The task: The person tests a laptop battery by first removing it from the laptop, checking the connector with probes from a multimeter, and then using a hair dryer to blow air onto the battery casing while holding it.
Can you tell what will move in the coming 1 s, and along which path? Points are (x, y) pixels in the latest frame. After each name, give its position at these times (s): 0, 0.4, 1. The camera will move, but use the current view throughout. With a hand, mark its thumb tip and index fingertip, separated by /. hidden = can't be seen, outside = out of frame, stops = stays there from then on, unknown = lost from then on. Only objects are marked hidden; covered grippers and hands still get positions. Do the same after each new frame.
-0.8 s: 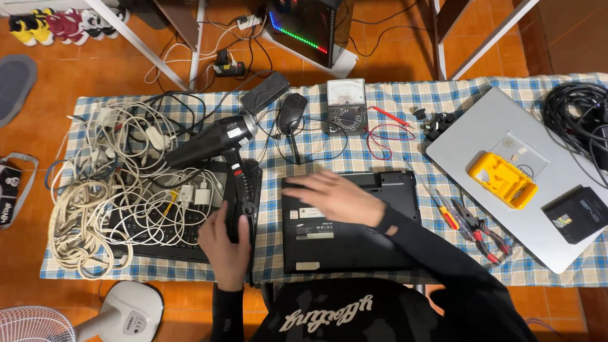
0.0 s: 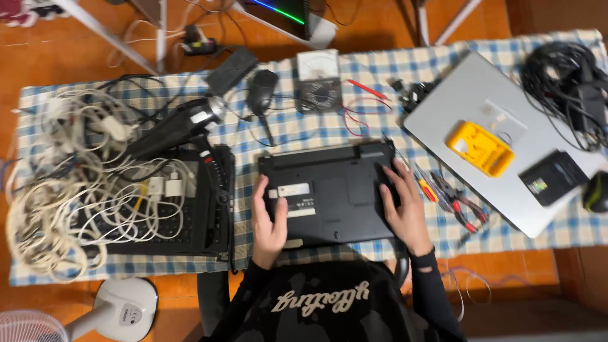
black Samsung laptop: (329, 195) (333, 182) (332, 184)
red and yellow screwdriver: (424, 185) (424, 185) (438, 179)
left hand: (281, 199)/(264, 177) (276, 195)/(261, 172) (270, 191)/(255, 170)
right hand: (382, 185)/(385, 168) (441, 188)/(447, 177) (439, 189)/(448, 190)

